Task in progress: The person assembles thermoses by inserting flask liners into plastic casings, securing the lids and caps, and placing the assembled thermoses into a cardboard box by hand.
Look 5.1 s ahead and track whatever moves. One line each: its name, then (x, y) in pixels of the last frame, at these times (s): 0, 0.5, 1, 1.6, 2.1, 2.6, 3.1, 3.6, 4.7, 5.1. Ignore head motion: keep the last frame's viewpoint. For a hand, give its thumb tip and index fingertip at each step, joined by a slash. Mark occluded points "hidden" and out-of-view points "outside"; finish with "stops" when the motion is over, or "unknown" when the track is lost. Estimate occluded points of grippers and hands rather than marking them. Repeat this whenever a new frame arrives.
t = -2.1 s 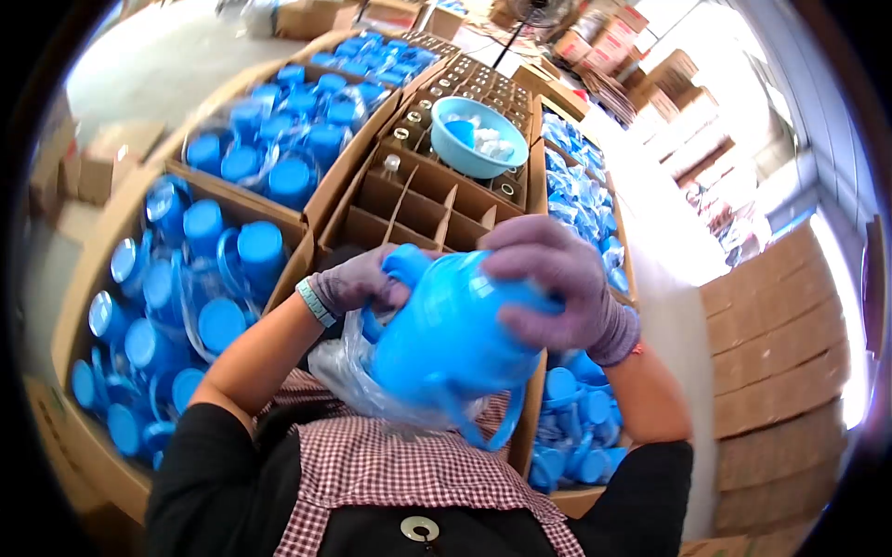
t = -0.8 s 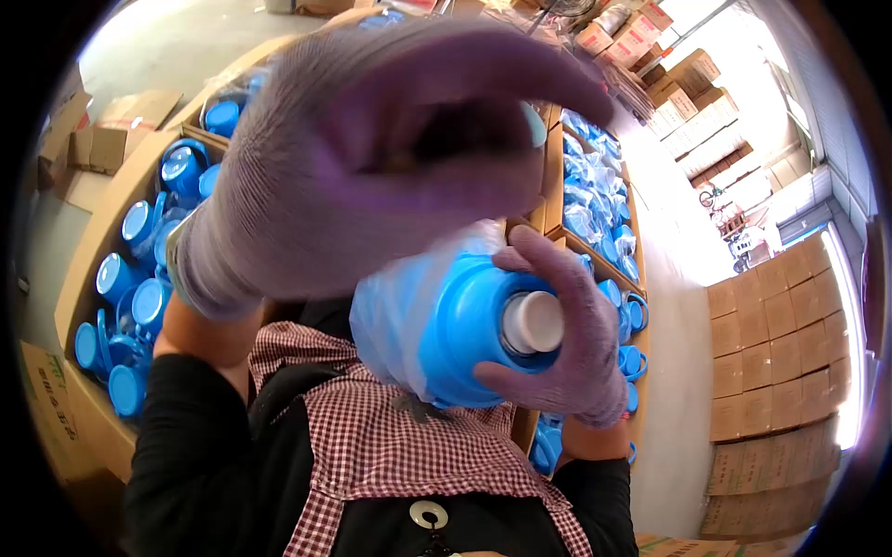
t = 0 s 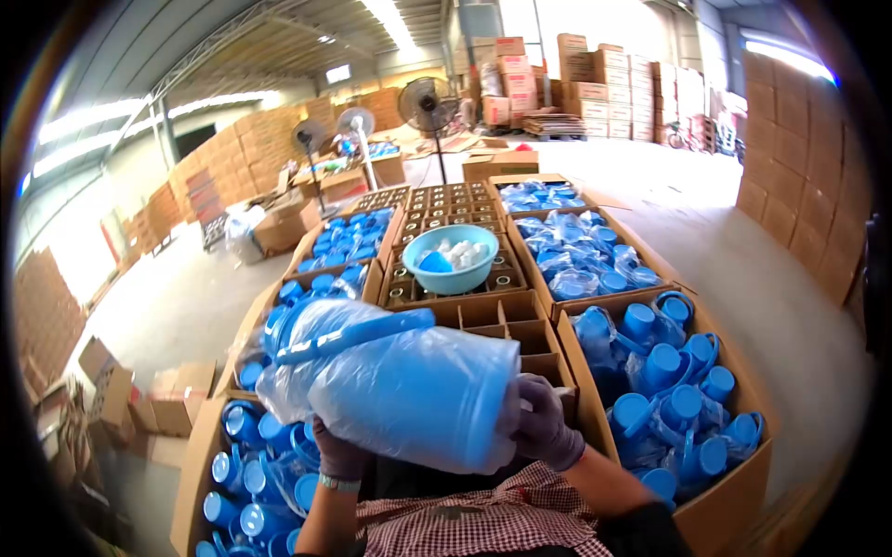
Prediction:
blue thermos in plastic wrap: (390, 379) (424, 384) (405, 384) (566, 392) (664, 366) (633, 326) (601, 330) (609, 355) (600, 359) (600, 359)
blue thermos cup cap: (592, 324) (592, 324) (592, 324) (592, 324) (592, 324) (592, 324) (592, 324) (592, 324) (619, 324) (615, 369)
left hand: (313, 405)/(341, 382) (321, 406)/(347, 382) (311, 396)/(337, 378) (518, 365)/(533, 336) (688, 355)/(705, 328) (532, 369)/(536, 338) (406, 380)/(401, 365) stops
right hand: (498, 427)/(499, 408) (528, 413)/(513, 389) (549, 408)/(543, 394) (592, 432)/(630, 322) (701, 399)/(726, 375) (664, 319)/(680, 313) (613, 326)/(635, 326) (608, 362)/(616, 365) (618, 311)/(635, 309) (615, 379)/(622, 355)

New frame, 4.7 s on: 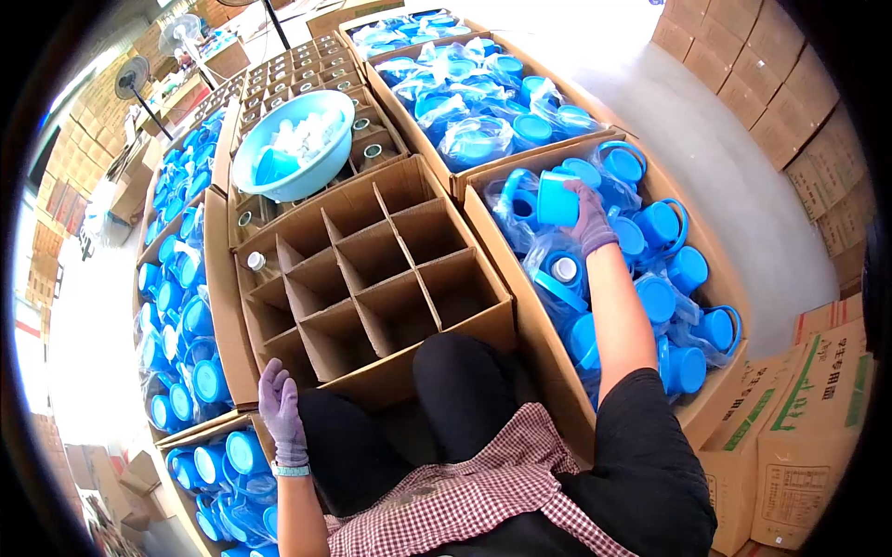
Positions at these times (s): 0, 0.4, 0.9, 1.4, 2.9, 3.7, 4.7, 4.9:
blue thermos cup cap: (559, 199) (560, 260) hidden hidden hidden hidden hidden hidden
blue thermos casing with handle and plastic wrap: (517, 226) (517, 226) (519, 204) (487, 473) (350, 427) (367, 415) stops
blue thermos shoulder lid: (523, 205) (523, 205) (516, 185) hidden (290, 353) (209, 347) (170, 413) (177, 404)
silver flask liner with white stopper: (263, 273) (263, 273) (263, 273) (263, 273) (263, 273) hidden (151, 256) (197, 263)
left hand: (288, 382)/(273, 362) (285, 382)/(273, 362) (284, 382)/(270, 362) (289, 487)/(229, 398) (227, 354)/(268, 317) (168, 361)/(198, 306) (164, 368)/(170, 358) (161, 371)/(175, 343)
right hand: (559, 185)/(580, 176) (564, 275)/(568, 242) (492, 186)/(503, 190) unknown

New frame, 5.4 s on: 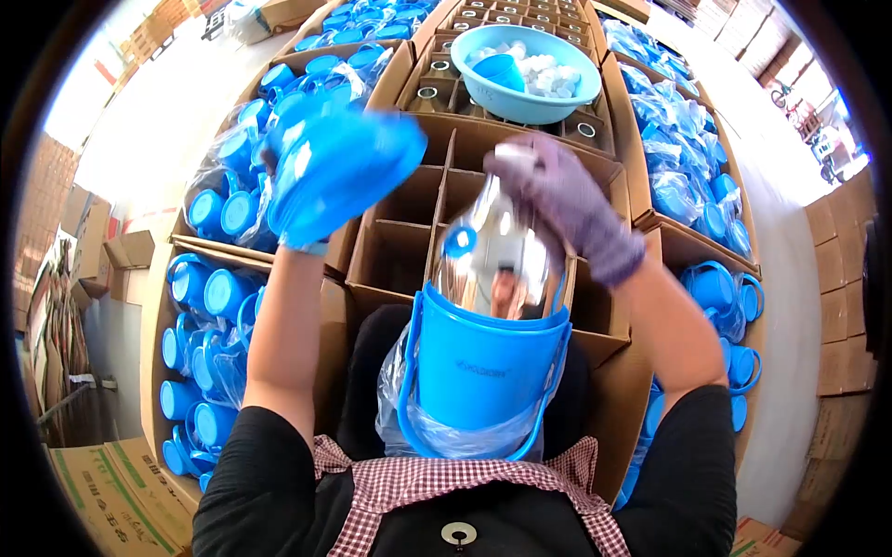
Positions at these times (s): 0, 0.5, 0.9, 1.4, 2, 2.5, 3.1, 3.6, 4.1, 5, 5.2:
blue thermos casing with handle and plastic wrap: (481, 373) (481, 373) (476, 375) (475, 392) (477, 402) (474, 390) (478, 383) (474, 385) (474, 381) (478, 375) (482, 391)
blue thermos shoulder lid: (339, 164) (515, 256) (504, 254) (502, 269) (518, 281) (512, 277) (512, 277) (513, 273) (506, 274) (505, 272) (522, 304)
left hand: (273, 151)/(342, 120) (484, 210)/(529, 215) (482, 216)/(517, 217) (464, 236)/(494, 233) (466, 239)/(522, 219) (523, 264)/(492, 231) (459, 349)/(454, 303) (431, 274)/(433, 286) (438, 268)/(437, 275) (485, 269)/(502, 273) (498, 274)/(517, 270)
right hand: (486, 161)/(505, 159) (586, 210)/(577, 200) (508, 239)/(516, 193) (509, 310)/(530, 189) (545, 324)/(548, 181) (581, 273)/(531, 202) (564, 304)/(560, 292) (564, 333)/(568, 314) (558, 330)/(567, 310) (444, 394)/(437, 359) (532, 395)/(479, 280)

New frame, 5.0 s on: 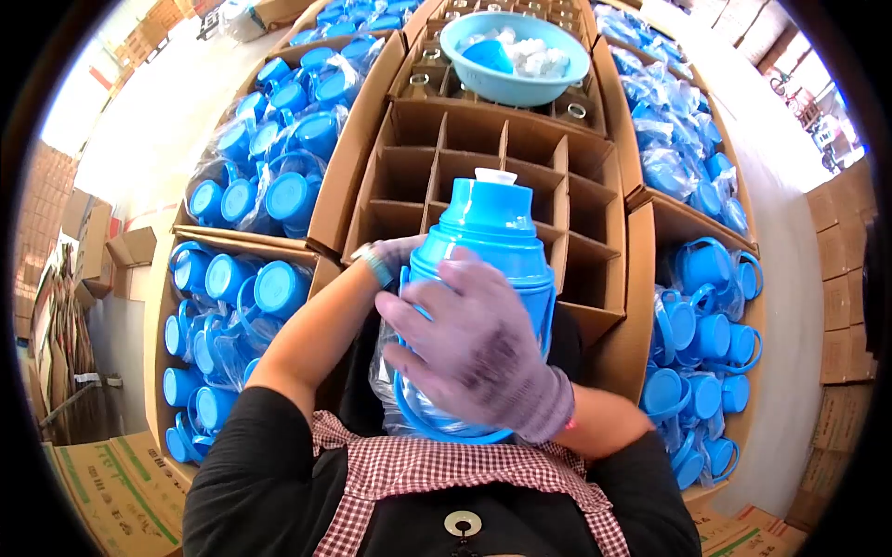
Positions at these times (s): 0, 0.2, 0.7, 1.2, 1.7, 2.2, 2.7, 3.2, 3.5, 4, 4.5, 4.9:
blue thermos casing with handle and plastic wrap: (471, 348) (477, 378) (436, 510) outside (391, 483) (404, 432) (420, 410) (449, 400) (425, 402) outside (702, 389) (746, 308)
blue thermos shoulder lid: (486, 234) (497, 256) (525, 447) outside (99, 343) (139, 247) (135, 247) (203, 217) (285, 180) (531, 548) (685, 492) (773, 342)
left hand: (470, 236)/(489, 242) (481, 237)/(502, 236) (390, 473)/(406, 346) (358, 540)/(366, 433) (207, 416)/(238, 353) (209, 414)/(220, 357) (217, 425)/(229, 361) (246, 400)/(265, 341) (228, 415)/(249, 339) (397, 527)/(379, 476) (643, 510)/(664, 509) (632, 476)/(672, 452)
right hand: (424, 345)/(414, 308) (491, 317)/(431, 201) (496, 491)/(529, 373) unknown

